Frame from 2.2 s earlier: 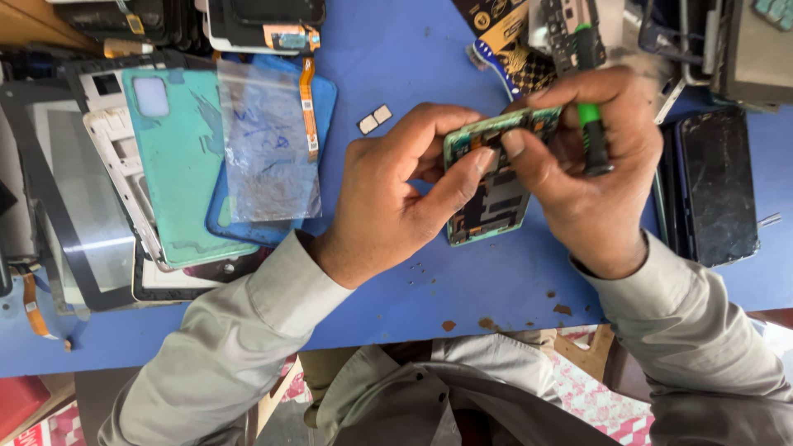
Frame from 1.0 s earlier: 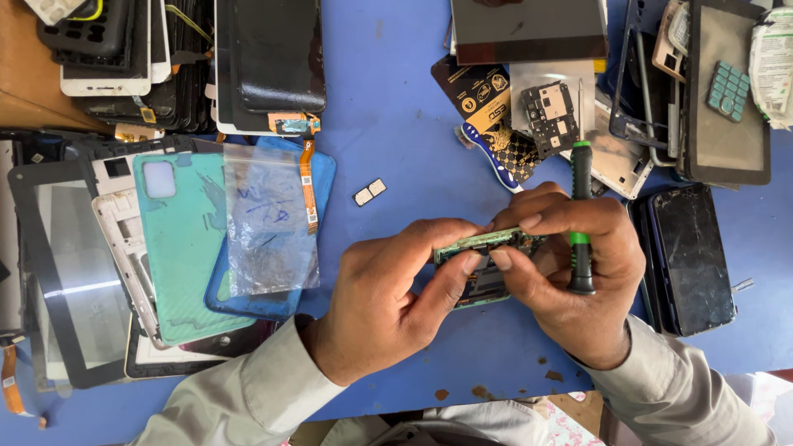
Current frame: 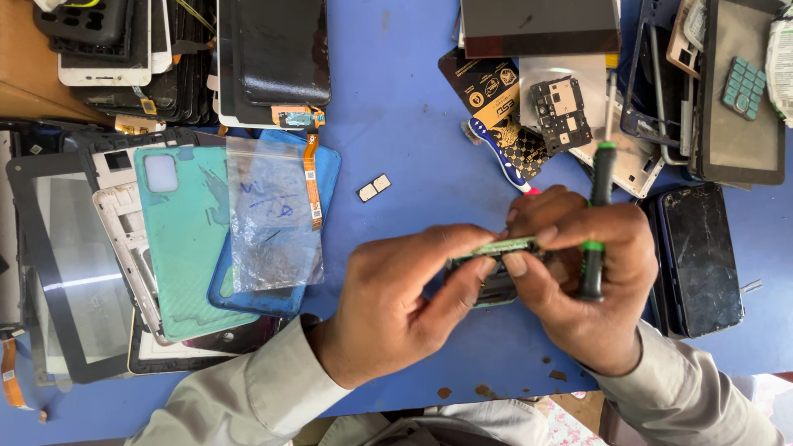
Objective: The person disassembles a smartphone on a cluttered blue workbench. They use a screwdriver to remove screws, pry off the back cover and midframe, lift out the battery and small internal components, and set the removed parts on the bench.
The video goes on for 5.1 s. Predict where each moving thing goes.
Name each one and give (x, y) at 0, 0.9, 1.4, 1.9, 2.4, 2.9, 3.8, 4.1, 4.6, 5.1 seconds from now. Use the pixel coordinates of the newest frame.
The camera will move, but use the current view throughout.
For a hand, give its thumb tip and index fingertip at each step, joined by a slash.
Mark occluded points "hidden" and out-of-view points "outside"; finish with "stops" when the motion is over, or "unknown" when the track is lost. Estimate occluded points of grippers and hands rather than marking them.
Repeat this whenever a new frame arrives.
green and black screwdriver: (601, 192) (603, 197) (615, 202) (592, 191) (614, 190) (615, 195) (613, 199) (604, 189) (598, 200) (598, 190)
left hand: (485, 264)/(485, 237) (485, 274)/(483, 244) (484, 276)/(485, 246) (481, 269)/(477, 238) (481, 277)/(492, 227) (484, 279)/(491, 228) (481, 265)/(487, 228) (482, 264)/(490, 223) (475, 262)/(475, 241) (462, 247)/(479, 224)
right hand: (514, 260)/(560, 231) (509, 266)/(563, 242) (513, 272)/(574, 243) (510, 263)/(558, 225) (520, 249)/(575, 222) (518, 247)/(573, 227) (516, 245)/(569, 226) (521, 235)/(570, 211) (511, 243)/(555, 226) (516, 232)/(556, 208)

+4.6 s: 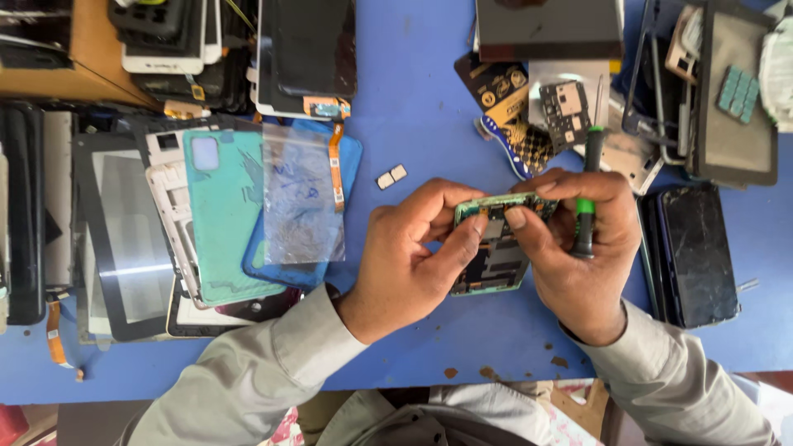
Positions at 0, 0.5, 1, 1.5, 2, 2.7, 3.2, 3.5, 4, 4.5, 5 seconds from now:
opened green smartphone with exposed circuit board: (497, 245) (500, 240) (484, 234) (484, 223) (484, 221) (488, 222) (492, 228) (489, 227) (495, 223) stops
green and black screwdriver: (590, 171) (590, 163) (572, 178) (554, 186) (545, 186) (544, 192) (548, 195) (546, 193) (548, 199) stops
left hand: (483, 223)/(483, 206) (471, 207)/(487, 191) (448, 190)/(462, 166) (447, 196)/(460, 165) (450, 200)/(460, 167) (459, 210)/(470, 177) (461, 214)/(473, 181) (462, 214)/(469, 181) (458, 206)/(469, 173) (473, 227)/(486, 193) (467, 220)/(477, 192)
right hand: (514, 212)/(553, 195) (519, 202)/(554, 179) (506, 216)/(544, 151) (498, 219)/(527, 168) (478, 235)/(516, 169) (478, 231)/(508, 169) (479, 231)/(517, 182) (478, 229)/(516, 181) (482, 232)/(507, 175) (487, 238)/(518, 188) (494, 233)/(516, 179)

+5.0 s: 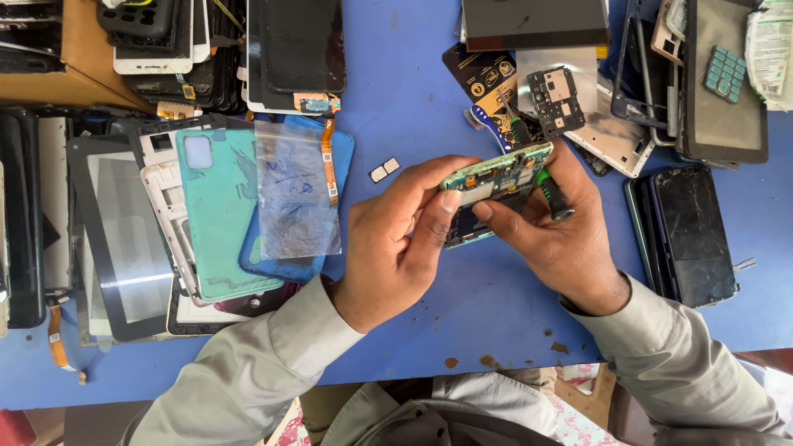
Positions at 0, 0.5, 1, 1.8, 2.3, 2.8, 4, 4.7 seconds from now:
green and black screwdriver: (541, 176) (543, 180) (539, 177) (539, 177) (559, 171) (555, 175) (542, 177) (545, 180)
left hand: (455, 192)/(464, 164) (458, 200)/(470, 169) (460, 201)/(468, 166) (443, 171)/(453, 129) (470, 193)/(473, 175) (463, 190)/(471, 173) (461, 195)/(466, 182) (462, 186)/(471, 173)
right hand: (485, 210)/(504, 154) (484, 214)/(507, 173) (477, 215)/(501, 155) (500, 185)/(511, 178) (543, 166)/(532, 183) (537, 171)/(527, 188) (525, 172)/(522, 194) (517, 177)/(533, 204)

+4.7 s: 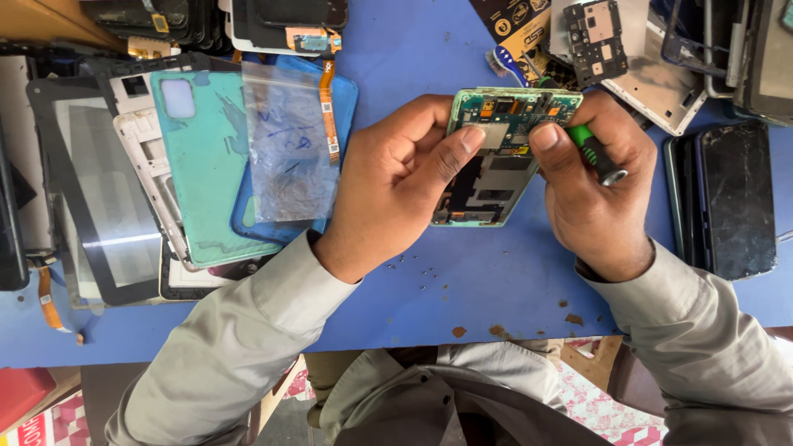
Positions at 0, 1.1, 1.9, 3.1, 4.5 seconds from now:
opened green smartphone with exposed circuit board: (497, 160) (516, 166) (516, 161) (558, 127) (568, 146)
green and black screwdriver: (577, 133) (595, 126) (585, 123) (668, 96) (650, 111)
small SIM card tray: (390, 118) (390, 118) (390, 118) hidden (492, 153)
left hand: (477, 138)/(489, 122) (472, 146)/(497, 126) (481, 167)/(503, 133) (451, 114)/(458, 99) (466, 147)/(463, 128)
right hand: (543, 129)/(559, 162) (562, 121)/(563, 140) (571, 110)/(547, 115) (635, 83)/(622, 103) (640, 98)/(612, 116)

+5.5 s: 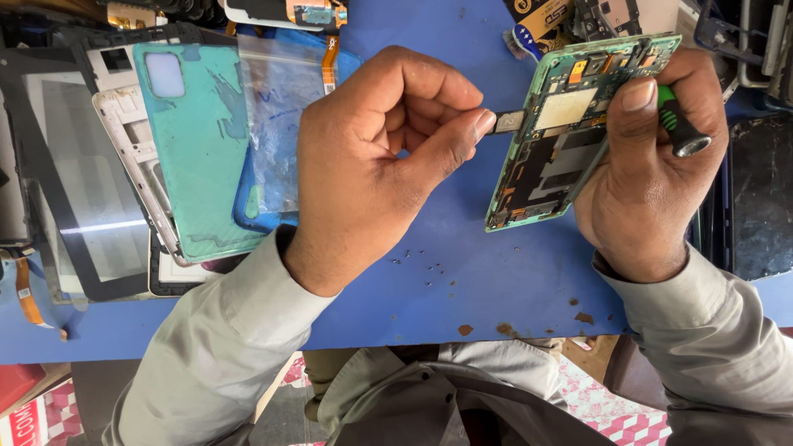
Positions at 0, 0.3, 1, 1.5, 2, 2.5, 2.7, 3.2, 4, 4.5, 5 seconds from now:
opened green smartphone with exposed circuit board: (570, 134) (567, 133) (568, 135) (566, 138) (564, 145) (564, 144) (563, 145) (563, 142) (571, 170) (565, 173) (559, 169)
green and black screwdriver: (663, 99) (662, 96) (664, 100) (662, 101) (657, 103) (658, 104) (659, 104) (658, 103) (653, 110) (642, 116) (641, 120)
small SIM card tray: (504, 123) (508, 124) (507, 120) (506, 119) (511, 122) (504, 117) (502, 118) (502, 126) (524, 184) hidden hidden
left hand: (486, 121)/(460, 114) (487, 125)/(464, 118) (486, 125)/(466, 116) (479, 119)/(464, 107) (478, 116)/(463, 112) (472, 117)/(455, 112) (473, 119)/(457, 114) (479, 126)/(462, 124) (507, 194)/(503, 138) (512, 196)/(502, 175) (516, 183)/(500, 165)
right hand: (641, 92)/(621, 118) (638, 92)/(623, 108) (637, 93)/(622, 111) (637, 97)/(625, 112) (635, 93)/(619, 117) (629, 97)/(621, 110) (631, 100)/(624, 113) (630, 99)/(622, 110) (636, 110)/(613, 116) (625, 122)/(602, 127) (615, 127)/(608, 127)

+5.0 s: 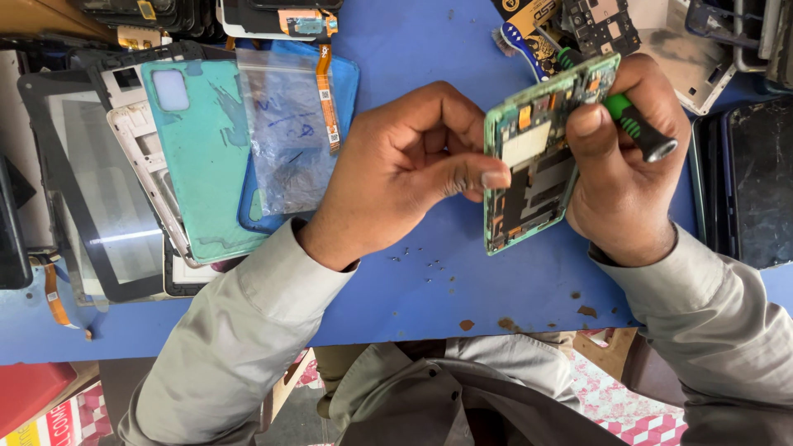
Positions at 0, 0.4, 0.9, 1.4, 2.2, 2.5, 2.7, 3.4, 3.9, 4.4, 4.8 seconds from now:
opened green smartphone with exposed circuit board: (540, 157) (555, 142) (547, 142) (546, 141) (544, 141) (541, 143) (541, 143) (542, 140) (537, 143) (534, 143) (543, 138)
green and black screwdriver: (616, 105) (631, 89) (623, 93) (624, 95) (622, 96) (617, 99) (618, 96) (618, 94) (609, 97) (606, 101) (623, 91)
left hand: (494, 171)/(480, 155) (488, 158)/(494, 138) (482, 152)/(482, 144) (481, 150)/(485, 142) (477, 149)/(481, 141) (479, 152)/(481, 144) (477, 150)/(480, 143) (475, 148)/(479, 140) (473, 146)/(477, 139) (472, 143)/(474, 136) (472, 134)/(485, 120)
right hand: (589, 113)/(587, 114) (612, 91)/(596, 101) (594, 94)/(595, 111) (590, 94)/(592, 109) (587, 96)/(591, 110) (584, 95)/(585, 111) (584, 94)/(585, 108) (586, 92)/(587, 106) (576, 92)/(581, 110) (571, 94)/(578, 112) (590, 87)/(588, 107)

